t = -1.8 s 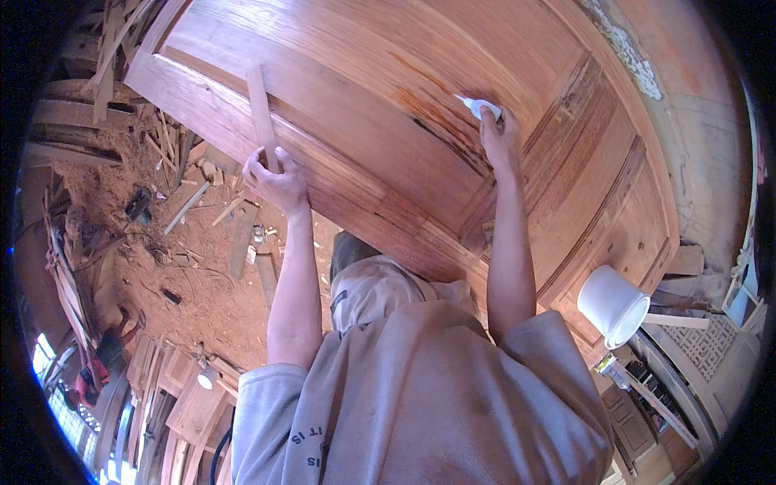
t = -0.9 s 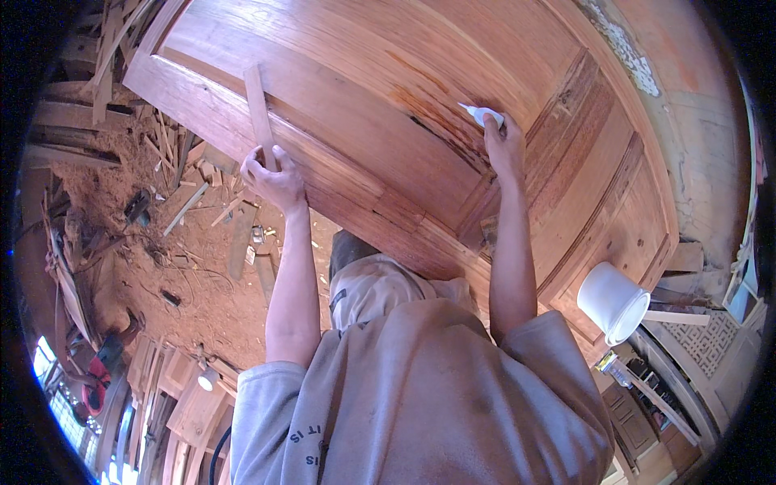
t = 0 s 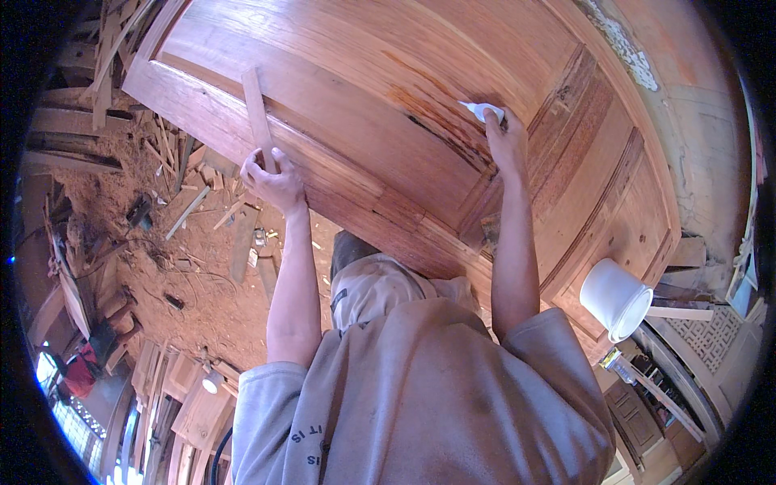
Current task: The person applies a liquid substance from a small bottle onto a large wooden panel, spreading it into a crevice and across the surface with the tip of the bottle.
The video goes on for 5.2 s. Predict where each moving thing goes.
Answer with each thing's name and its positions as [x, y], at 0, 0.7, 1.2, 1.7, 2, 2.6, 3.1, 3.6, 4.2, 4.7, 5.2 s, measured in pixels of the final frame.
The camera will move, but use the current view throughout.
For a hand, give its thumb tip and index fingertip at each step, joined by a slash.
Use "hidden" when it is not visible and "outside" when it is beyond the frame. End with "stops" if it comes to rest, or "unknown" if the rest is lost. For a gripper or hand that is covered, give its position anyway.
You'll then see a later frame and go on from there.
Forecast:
small white glue bottle: [486, 113] [511, 128] [494, 125] [520, 153] [520, 172] [495, 169] [398, 138] [371, 85] [378, 85] [391, 97] [385, 90]
left hand: [274, 148]/[258, 151] [275, 148]/[259, 152] [274, 147]/[257, 151] [274, 148]/[257, 152] [276, 148]/[252, 147] [295, 291]/[288, 287] [168, 137]/[183, 144] [164, 108]/[173, 120] [166, 112]/[175, 124] stops
right hand: [487, 110]/[488, 113] [514, 127]/[511, 129] [495, 124]/[497, 129] [524, 152]/[516, 151] [525, 172]/[516, 167] [501, 164]/[489, 158] [402, 139]/[395, 145] [372, 81]/[369, 90] [378, 80]/[380, 88] [388, 91]/[391, 104] [383, 85]/[388, 101]

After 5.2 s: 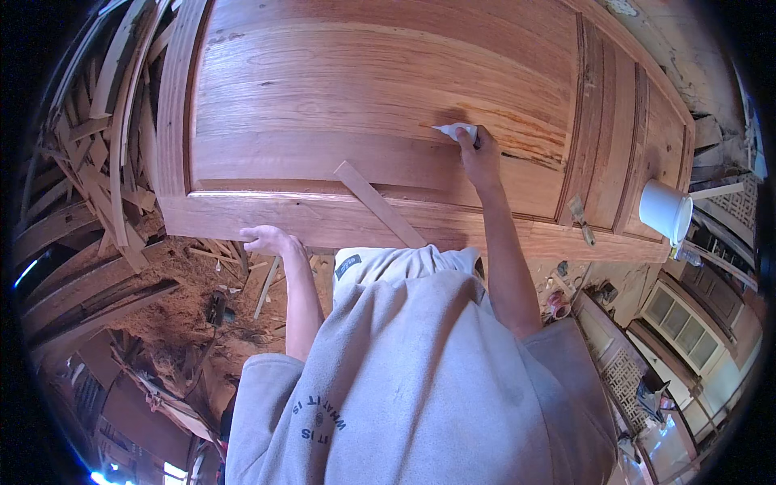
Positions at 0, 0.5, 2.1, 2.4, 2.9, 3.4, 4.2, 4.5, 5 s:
small white glue bottle: [460, 132] [480, 140] [511, 148] [472, 148] [479, 150] [502, 155] [447, 143] [453, 144] [483, 150]
right hand: [458, 129]/[463, 140] [477, 139]/[481, 147] [511, 144]/[508, 149] [472, 147]/[474, 156] [479, 148]/[481, 158] [503, 155]/[501, 163] [445, 141]/[448, 145] [451, 140]/[453, 142] [482, 148]/[484, 157]

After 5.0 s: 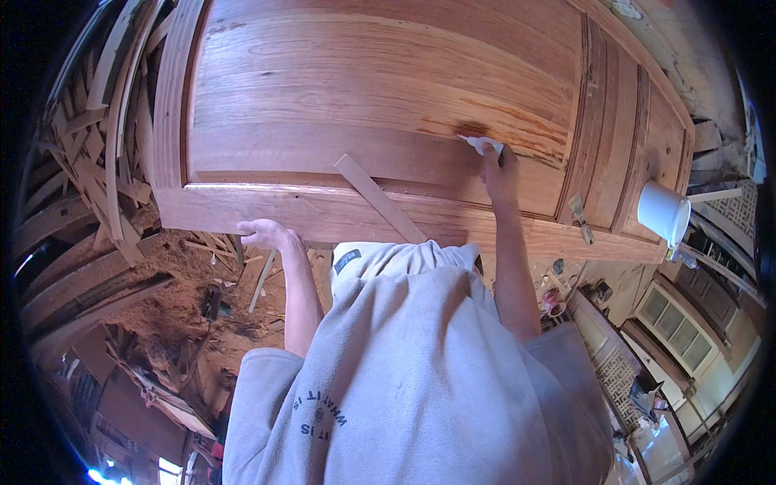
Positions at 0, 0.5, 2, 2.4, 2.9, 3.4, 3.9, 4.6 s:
small white glue bottle: [485, 145] [438, 118] [388, 114] [401, 114] [418, 117] [435, 121] [445, 125] [451, 131]
right hand: [484, 144]/[485, 153] [438, 115]/[436, 124] [384, 113]/[388, 118] [398, 114]/[401, 118] [413, 115]/[416, 121] [432, 119]/[434, 128] [443, 125]/[446, 136] [448, 130]/[450, 142]

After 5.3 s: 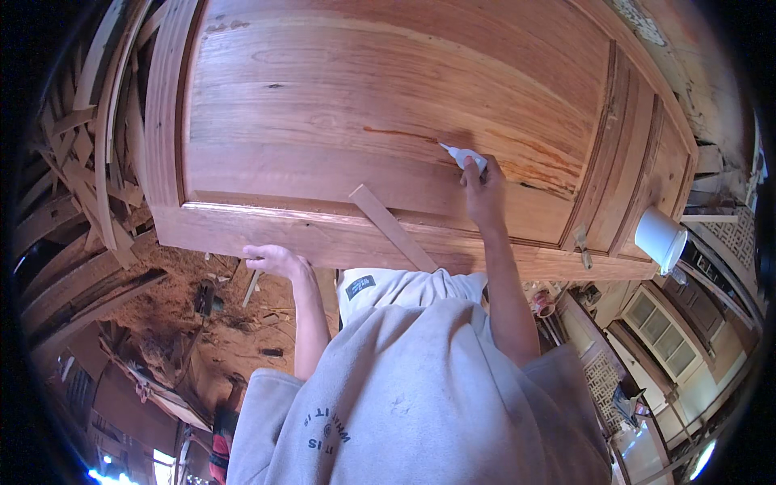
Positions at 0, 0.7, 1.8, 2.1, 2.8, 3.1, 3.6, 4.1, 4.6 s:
small white glue bottle: [468, 159] [481, 163] [492, 163] [496, 163] [511, 168] [520, 166] [426, 134] [414, 129] [439, 138]
right hand: [465, 158]/[466, 163] [481, 165]/[480, 173] [492, 162]/[491, 175] [496, 162]/[493, 172] [513, 167]/[511, 177] [521, 166]/[512, 170] [426, 132]/[427, 143] [412, 129]/[415, 135] [438, 133]/[438, 139]

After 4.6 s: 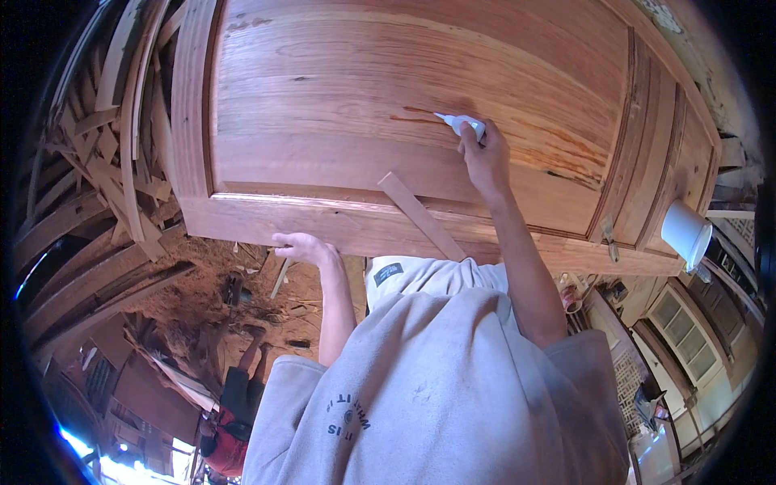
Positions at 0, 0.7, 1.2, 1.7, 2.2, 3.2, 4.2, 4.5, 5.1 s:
small white glue bottle: [466, 126] [493, 133] [516, 136] [502, 137] [505, 135] [518, 142] [451, 131] [411, 117] [353, 110]
right hand: [464, 121]/[464, 127] [491, 133]/[492, 139] [518, 134]/[513, 143] [501, 134]/[500, 143] [504, 134]/[504, 142] [514, 139]/[513, 148] [453, 125]/[450, 135] [408, 117]/[412, 125] [349, 107]/[364, 111]

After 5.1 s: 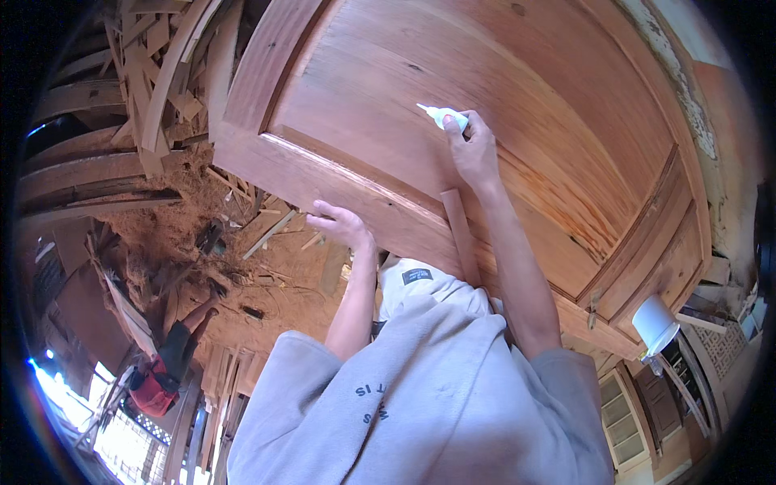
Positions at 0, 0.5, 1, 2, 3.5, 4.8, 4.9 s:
small white glue bottle: [447, 119] [432, 117] [461, 135] [379, 73] [367, 77] [366, 62] [368, 63]
left hand: [316, 203]/[311, 208] [318, 203]/[319, 206] [318, 202]/[319, 206] [332, 212]/[323, 223] [341, 210]/[331, 222] stops
right hand: [448, 115]/[454, 123] [429, 115]/[439, 121] [458, 133]/[467, 140] [376, 70]/[382, 80] [363, 77]/[375, 81] [360, 60]/[373, 66] [362, 61]/[376, 67]

